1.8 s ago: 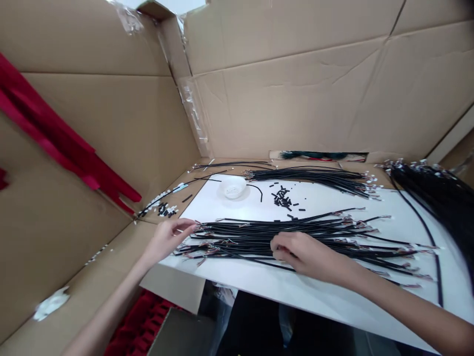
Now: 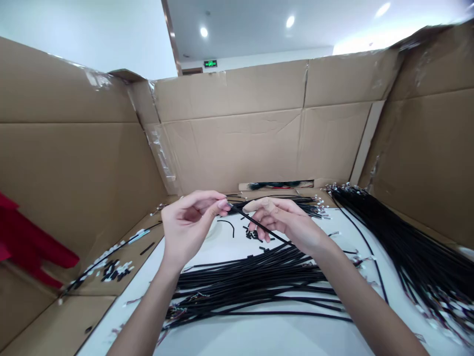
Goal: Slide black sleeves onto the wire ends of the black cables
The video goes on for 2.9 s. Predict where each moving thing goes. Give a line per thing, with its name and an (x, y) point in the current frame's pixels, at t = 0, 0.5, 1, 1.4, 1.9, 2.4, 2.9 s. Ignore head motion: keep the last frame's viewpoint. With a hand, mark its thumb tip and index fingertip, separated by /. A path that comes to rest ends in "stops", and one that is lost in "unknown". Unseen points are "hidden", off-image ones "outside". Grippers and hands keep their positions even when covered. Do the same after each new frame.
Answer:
black cable with wire ends: (276, 236) (236, 207) (272, 214) (292, 224) (291, 209) (295, 207) (296, 209)
right hand: (257, 205)/(244, 214) (298, 221)/(295, 229) (324, 227)/(321, 229) (308, 218)/(305, 219) (264, 215)/(267, 209) (277, 210)/(268, 200) (277, 214)/(270, 201)

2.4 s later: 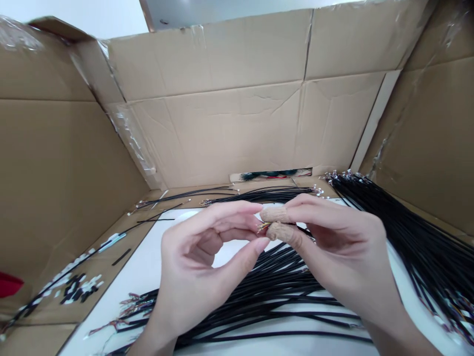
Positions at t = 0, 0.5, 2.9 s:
black cable with wire ends: (305, 231) (307, 235) (347, 239)
left hand: (260, 242)/(270, 219) (257, 236)/(271, 235) unknown
right hand: (274, 231)/(259, 225) (274, 238)/(263, 230) (304, 233)/(309, 247)

